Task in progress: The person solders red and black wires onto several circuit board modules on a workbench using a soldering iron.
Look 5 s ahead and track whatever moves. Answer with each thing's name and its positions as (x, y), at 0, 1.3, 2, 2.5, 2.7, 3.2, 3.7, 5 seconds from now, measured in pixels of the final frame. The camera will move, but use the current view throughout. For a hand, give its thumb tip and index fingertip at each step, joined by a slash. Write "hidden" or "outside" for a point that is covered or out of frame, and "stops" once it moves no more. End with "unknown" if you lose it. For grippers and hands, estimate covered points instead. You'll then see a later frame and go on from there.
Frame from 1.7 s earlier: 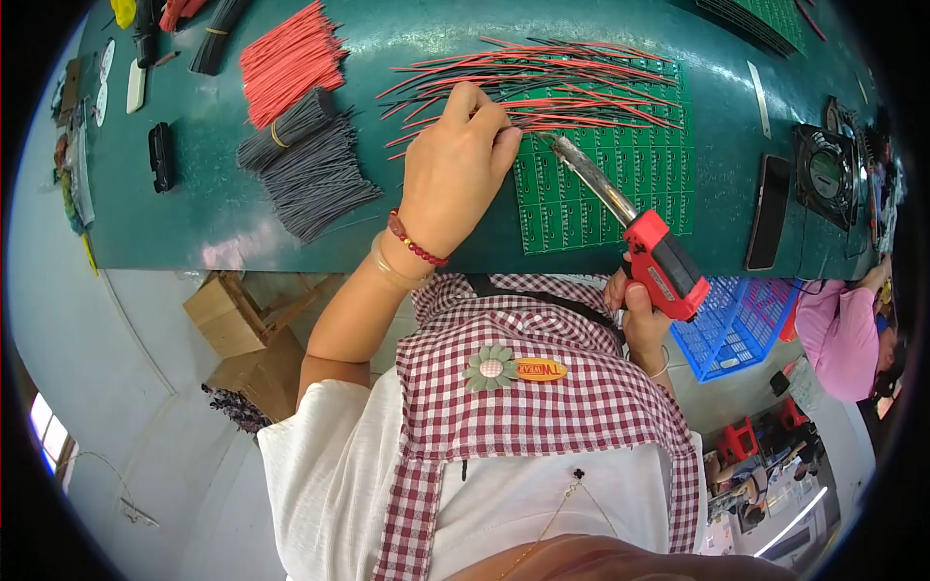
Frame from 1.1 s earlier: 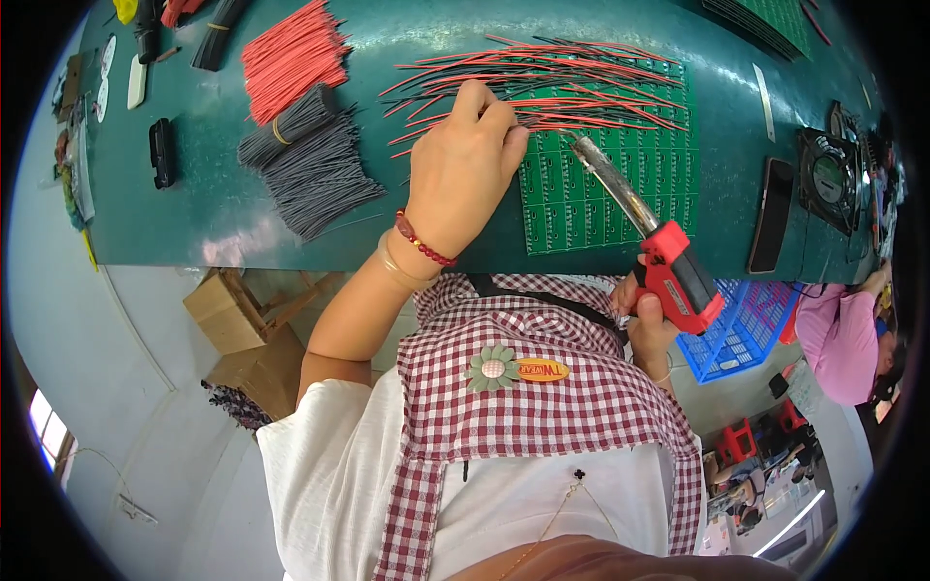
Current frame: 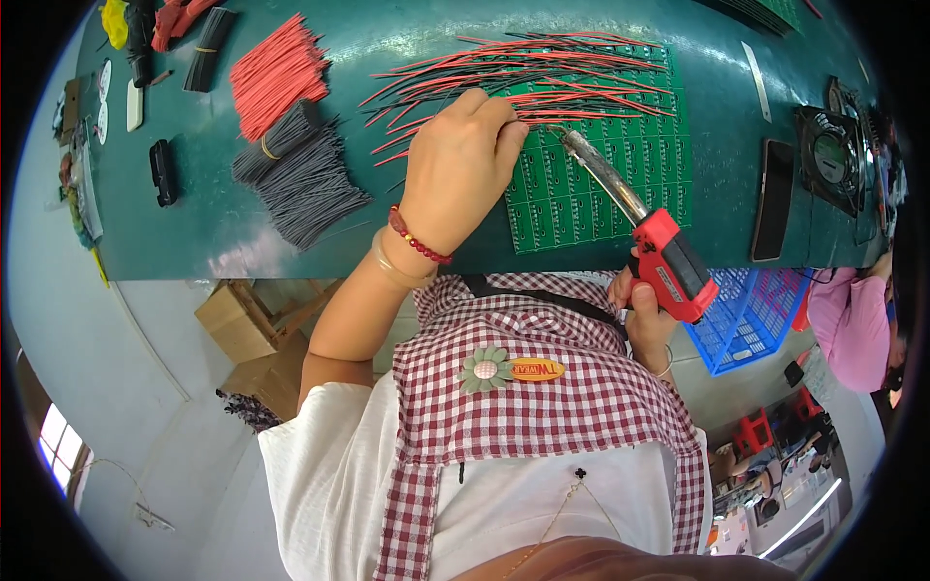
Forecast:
red soldering gun: (655, 232) (661, 239) (645, 235) (665, 238) (670, 239) (664, 235) (656, 235) (679, 240)
left hand: (522, 128)/(505, 127) (512, 132)/(498, 135) (511, 129)/(499, 130) (510, 129)/(497, 130) (506, 129)/(493, 128) (529, 128)/(517, 131) (529, 127)/(517, 131) (557, 123)/(542, 128)
right hand: (636, 287)/(633, 242) (644, 295)/(641, 249) (621, 289)/(623, 250) (646, 295)/(641, 253) (651, 294)/(646, 249) (646, 289)/(642, 248) (641, 285)/(634, 257) (661, 290)/(654, 248)

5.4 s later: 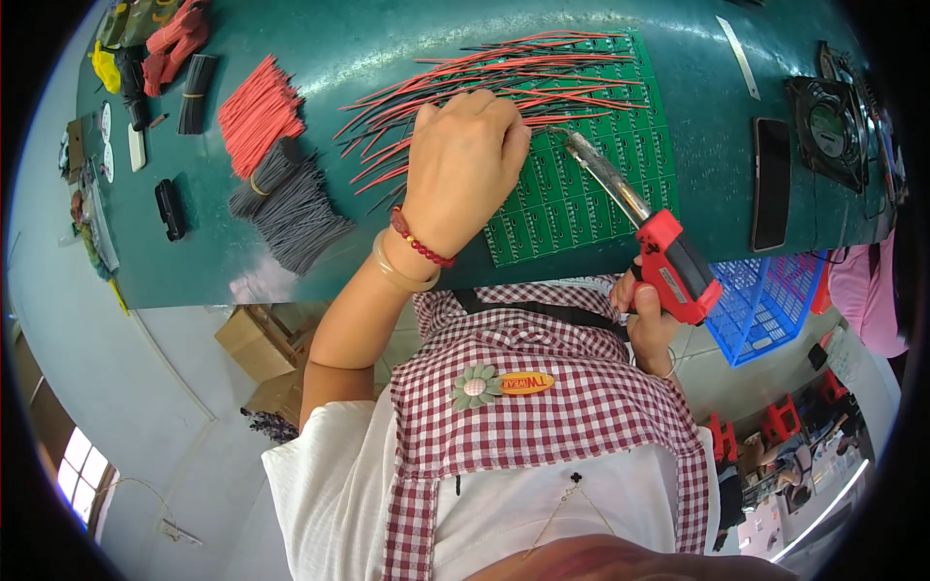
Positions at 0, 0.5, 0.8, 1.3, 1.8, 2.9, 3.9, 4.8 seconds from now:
red soldering gun: (658, 232) (670, 239) (674, 236) (672, 236) (672, 235) (686, 241) (692, 239) (730, 229)
left hand: (521, 129)/(508, 136) (521, 127)/(510, 132) (521, 128)/(512, 131) (538, 124)/(527, 124) (540, 128)/(530, 123) (539, 126)/(527, 121) (565, 121)/(558, 114) (304, 194)/(296, 188)
right hand: (642, 288)/(635, 250) (652, 297)/(646, 248) (655, 293)/(649, 248) (654, 290)/(647, 253) (652, 290)/(645, 258) (667, 293)/(659, 251) (670, 292)/(663, 249) (707, 282)/(699, 238)

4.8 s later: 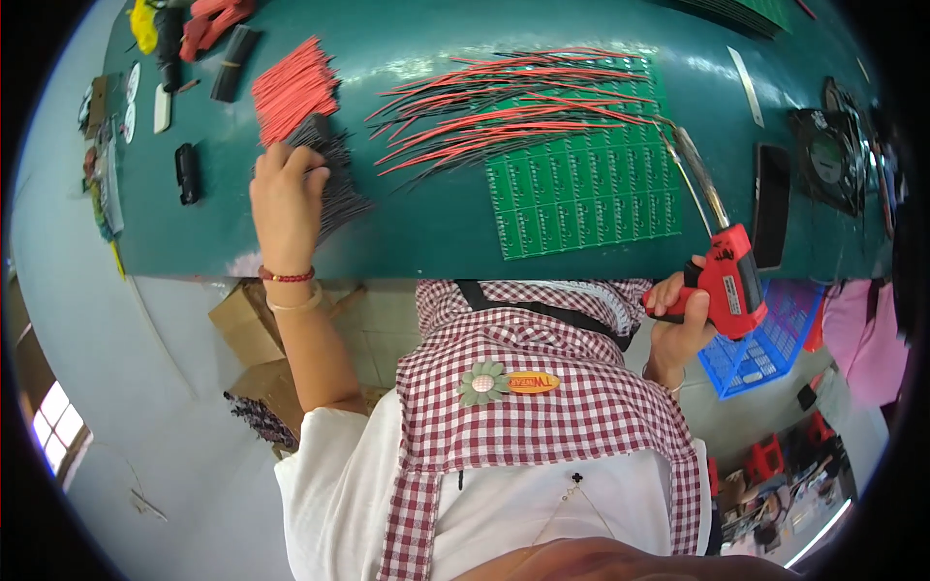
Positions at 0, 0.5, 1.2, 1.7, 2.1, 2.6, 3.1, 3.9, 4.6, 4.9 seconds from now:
red soldering gun: (729, 245) (733, 253) (696, 241) (684, 244) (701, 250) (702, 249) (708, 247) (708, 251) (734, 254) (745, 245)
left hand: (323, 172)/(317, 164) (332, 133)/(332, 120) (601, 126)/(585, 123) (596, 124)/(581, 121) (597, 125)/(580, 122) (570, 130)/(556, 122) (618, 122)/(609, 115) (619, 125)/(613, 122) (418, 178)/(415, 163) (355, 242)/(348, 233)
right hand: (704, 294)/(699, 254) (708, 298)/(703, 260) (675, 289)/(671, 256) (662, 292)/(661, 262) (677, 298)/(676, 259) (680, 297)/(677, 261) (686, 294)/(681, 259) (686, 296)/(680, 262) (709, 298)/(702, 262) (721, 292)/(713, 254)

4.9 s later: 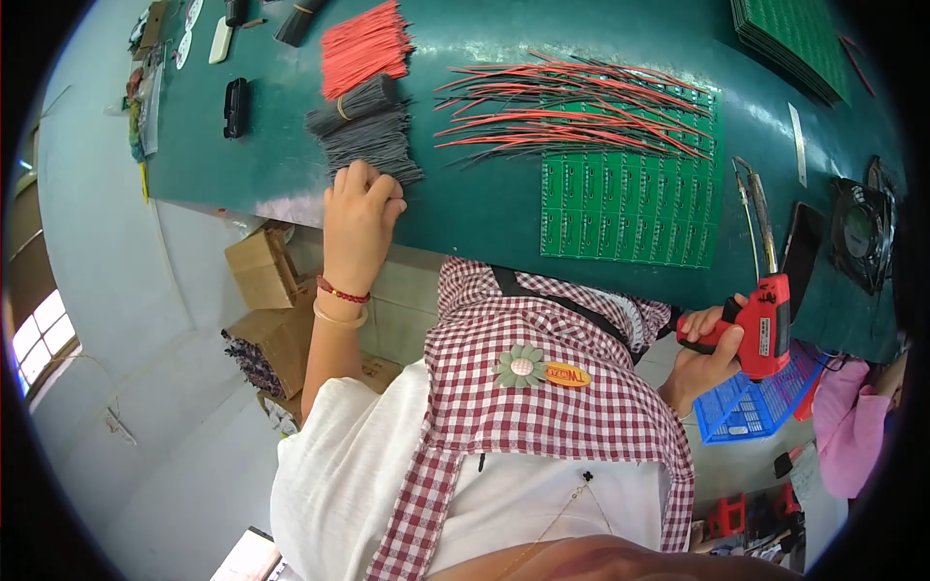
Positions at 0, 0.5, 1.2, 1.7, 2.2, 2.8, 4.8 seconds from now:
red soldering gun: (772, 290) (762, 295) (745, 284) (741, 282) (740, 282) (751, 293) (743, 284)
single black wire: hidden (526, 116) (700, 157) (702, 158) hidden hidden (700, 160)
left hand: (398, 203)/(394, 193) (515, 121)/(520, 112) (683, 154)/(685, 148) (685, 154)/(686, 148) unknown
right hand: (741, 330)/(740, 292) (733, 328)/(734, 296) (719, 323)/(720, 294) (716, 323)/(715, 298) (713, 321)/(715, 296) (722, 329)/(726, 297) (714, 322)/(716, 295)

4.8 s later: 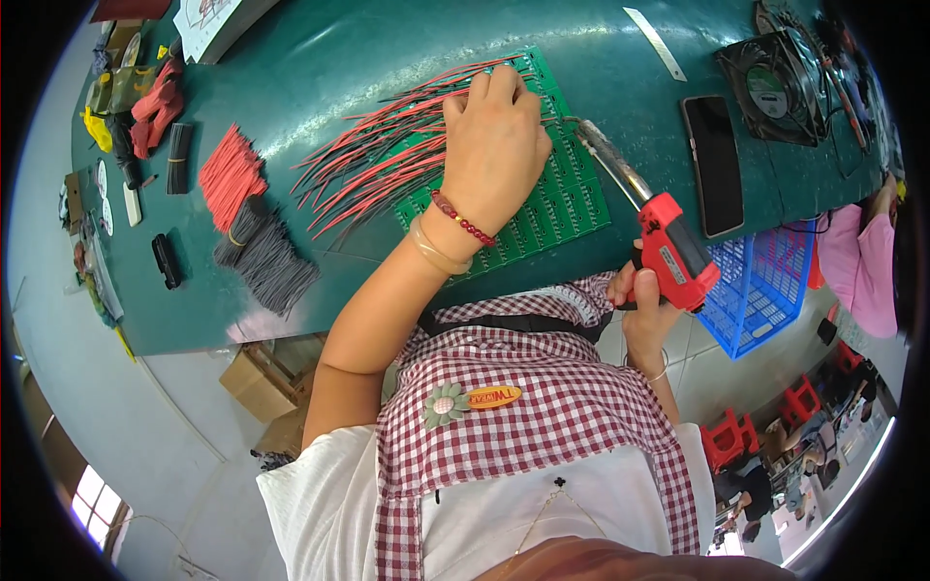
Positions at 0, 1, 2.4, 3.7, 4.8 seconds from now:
red soldering gun: (660, 215) (674, 221) (689, 215) (718, 208) (598, 242)
small bunch of red wires: hidden hidden hidden (229, 127) (409, 198)
left hand: (530, 123)/(526, 120) (530, 124)/(525, 122) (369, 256)/(364, 249) (228, 141)/(228, 128) (401, 210)/(395, 208)
right hand: (643, 269)/(639, 239) (653, 272)/(652, 239) (665, 264)/(661, 231) (694, 261)/(682, 220) (587, 303)/(585, 254)

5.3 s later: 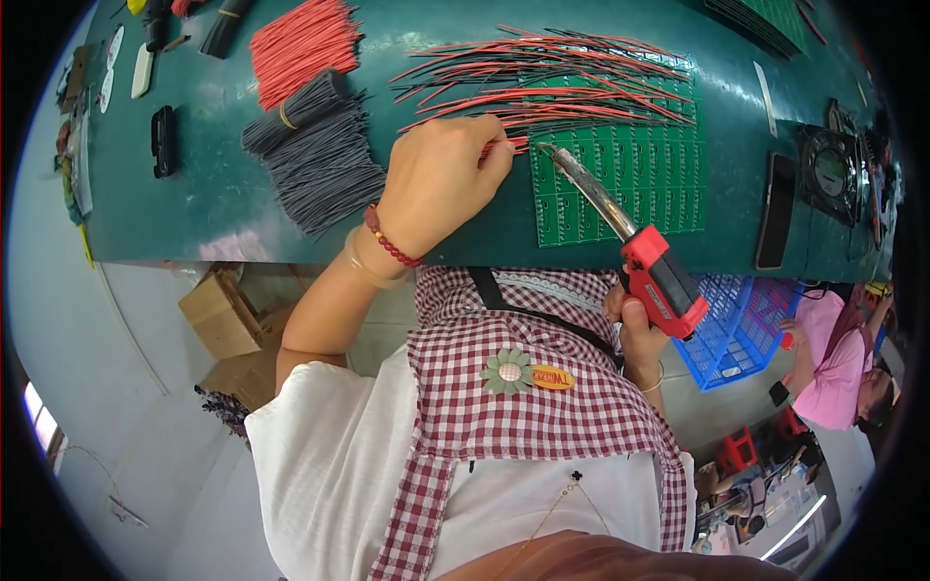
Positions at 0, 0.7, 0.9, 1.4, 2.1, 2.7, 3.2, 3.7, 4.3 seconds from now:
red soldering gun: (644, 248) (655, 261) (655, 261) (661, 258) (665, 253) (647, 251) (652, 256) stops
small bunch of red wires: (511, 142) (514, 142) (514, 141) (503, 133) (420, 75) (529, 131) stops
left hand: (505, 144)/(491, 145) (504, 146)/(490, 148) (503, 147)/(489, 146) (496, 144)/(479, 138) (436, 99)/(424, 99) (527, 139)/(508, 132) stops
right hand: (617, 303)/(616, 296) (631, 315)/(630, 264) (632, 314)/(632, 263) (637, 315)/(636, 262) (644, 306)/(642, 260) (625, 301)/(619, 295) (630, 310)/(631, 262) (627, 307)/(624, 285) (634, 314)/(632, 264)

